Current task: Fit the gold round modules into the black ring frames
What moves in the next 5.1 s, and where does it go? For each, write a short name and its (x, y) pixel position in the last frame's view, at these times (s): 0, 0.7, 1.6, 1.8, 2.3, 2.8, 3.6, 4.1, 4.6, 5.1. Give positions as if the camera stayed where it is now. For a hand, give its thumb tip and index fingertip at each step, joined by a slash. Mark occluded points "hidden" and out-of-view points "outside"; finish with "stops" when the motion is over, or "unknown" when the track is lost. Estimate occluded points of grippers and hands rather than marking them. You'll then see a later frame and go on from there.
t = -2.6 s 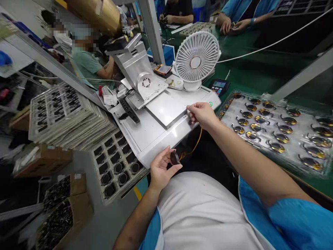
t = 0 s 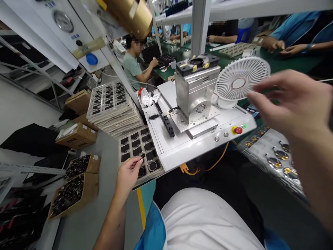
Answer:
black ring frame: (197, 62) (220, 45) hidden hidden (241, 140) (211, 168) (196, 172) (216, 175) (196, 166) (206, 177)
black ring frame: (142, 158) (190, 59) (204, 56) (203, 58) (216, 45) (216, 45) hidden hidden hidden hidden
gold round module: hidden hidden hidden hidden hidden hidden (286, 119) (224, 161) (200, 147) (201, 152)
left hand: (142, 160)/(143, 159) (189, 65)/(190, 69) (209, 89)/(201, 67) (209, 89)/(201, 65) (202, 172)/(203, 161) (210, 175)/(207, 160) (199, 177)/(197, 166) (219, 185)/(219, 160) (199, 172)/(196, 150) (209, 185)/(202, 155)
right hand: (250, 95)/(251, 88) (214, 58)/(220, 41) (234, 141)/(242, 125) (233, 143)/(242, 126) (233, 147)/(236, 133) (213, 184)/(213, 158) (274, 117)/(268, 117) (230, 162)/(225, 165) (214, 124)/(218, 126) (203, 154)/(200, 149)

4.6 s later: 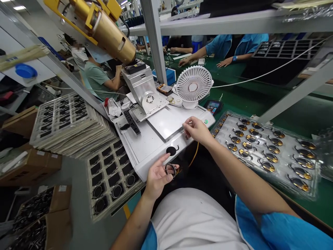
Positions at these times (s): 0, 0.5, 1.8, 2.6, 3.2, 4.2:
black ring frame: (170, 170) (180, 178) (173, 170) (177, 173) (176, 173) (168, 169)
gold round module: (171, 151) (173, 155) (177, 168) (177, 173) (176, 173) (168, 169)
left hand: (172, 176)/(169, 154) (186, 185)/(175, 158) (176, 182)/(169, 164) (179, 186)/(169, 167) (178, 186)/(168, 166) (174, 178)/(163, 157)
right hand: (181, 126)/(185, 127) (174, 157)/(173, 152) (173, 172)/(179, 171) (174, 177)/(177, 165) (171, 175)/(176, 165) (181, 121)/(189, 125)

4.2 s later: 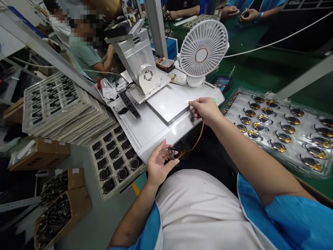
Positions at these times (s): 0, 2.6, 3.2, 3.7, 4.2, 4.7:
black ring frame: (171, 153) (134, 164) stops
black ring frame: hidden (148, 29) (138, 30) (160, 81) (178, 121) (192, 154)
black ring frame: (135, 163) (125, 175) (98, 69) (141, 18) outside outside
gold round module: (171, 153) (134, 164) stops
left hand: (177, 161)/(165, 142) (131, 173)/(131, 173) (106, 85)/(106, 89) (161, 57)/(148, 35) (163, 139)/(158, 118) (190, 162)/(188, 147)

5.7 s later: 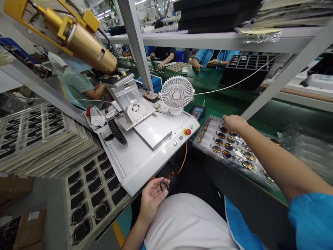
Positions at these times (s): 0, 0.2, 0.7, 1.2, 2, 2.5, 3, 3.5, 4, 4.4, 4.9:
black ring frame: (164, 186) (167, 187) (170, 193) (165, 190) (175, 192) (172, 191) (161, 182) (162, 184) (164, 185) (164, 185) (158, 180)
gold round module: hidden (211, 131) (170, 175) (165, 169) (169, 161) (170, 166) (169, 174) (163, 183) (164, 185) (164, 185) (158, 180)
left hand: (166, 191)/(163, 180) (170, 193)/(167, 177) (170, 205)/(168, 171) (164, 198)/(165, 170) (180, 200)/(172, 169) (176, 200)/(173, 176) (166, 191)/(159, 174) (166, 194)/(156, 177) (169, 198)/(157, 178) (168, 196)/(157, 180) (159, 187)/(154, 173)
right hand: (217, 121)/(222, 117) (208, 132)/(208, 125) (173, 171)/(168, 171) (168, 131)/(173, 131) (166, 163)/(168, 164) (167, 172)/(169, 168) (165, 176)/(171, 176) (162, 187)/(166, 178) (162, 187)/(165, 176) (157, 189)/(168, 184) (158, 164)/(166, 160)

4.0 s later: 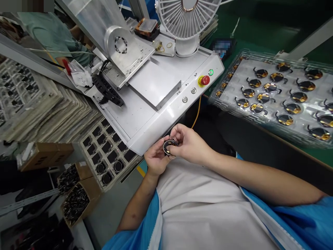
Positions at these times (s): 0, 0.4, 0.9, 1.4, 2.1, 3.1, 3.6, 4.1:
black ring frame: (170, 147) (170, 147) (162, 142) (165, 141) (165, 141) (130, 161) (118, 168) (114, 169)
black ring frame: (118, 166) (118, 166) (118, 166) (118, 166) (118, 166) (118, 166) (114, 167) (108, 168)
gold round module: (170, 147) (170, 147) (162, 142) (165, 141) (165, 141) (130, 161) (118, 168) (114, 169)
left hand: (176, 158)/(162, 140) (175, 156)/(162, 142) (164, 149)/(157, 135) (173, 148)/(157, 131) (173, 146)/(158, 130) (172, 155)/(170, 148) (126, 175)/(121, 165) (111, 175)/(113, 176)
right hand: (168, 149)/(171, 138) (162, 152)/(175, 146) (160, 125)/(172, 120) (166, 100)/(179, 103) (163, 143)/(173, 142) unknown

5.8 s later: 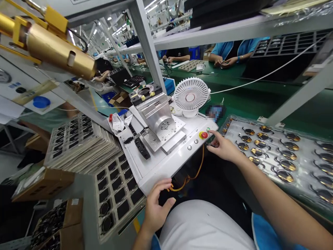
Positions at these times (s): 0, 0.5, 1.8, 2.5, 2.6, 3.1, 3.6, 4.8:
black ring frame: hidden (189, 182) (179, 191) (189, 196) (186, 198) (179, 191) (181, 203) (175, 188)
gold round module: hidden hidden hidden (187, 173) (185, 178) (179, 173) (170, 173) (181, 186)
left hand: (172, 197)/(171, 187) (190, 189)/(187, 174) (180, 195)/(178, 182) (193, 214)/(186, 177) (190, 213)/(184, 178) (178, 200)/(179, 174) (186, 211)/(170, 178) (176, 199)/(170, 181)
right hand: (208, 147)/(208, 133) (190, 203)/(186, 171) unknown

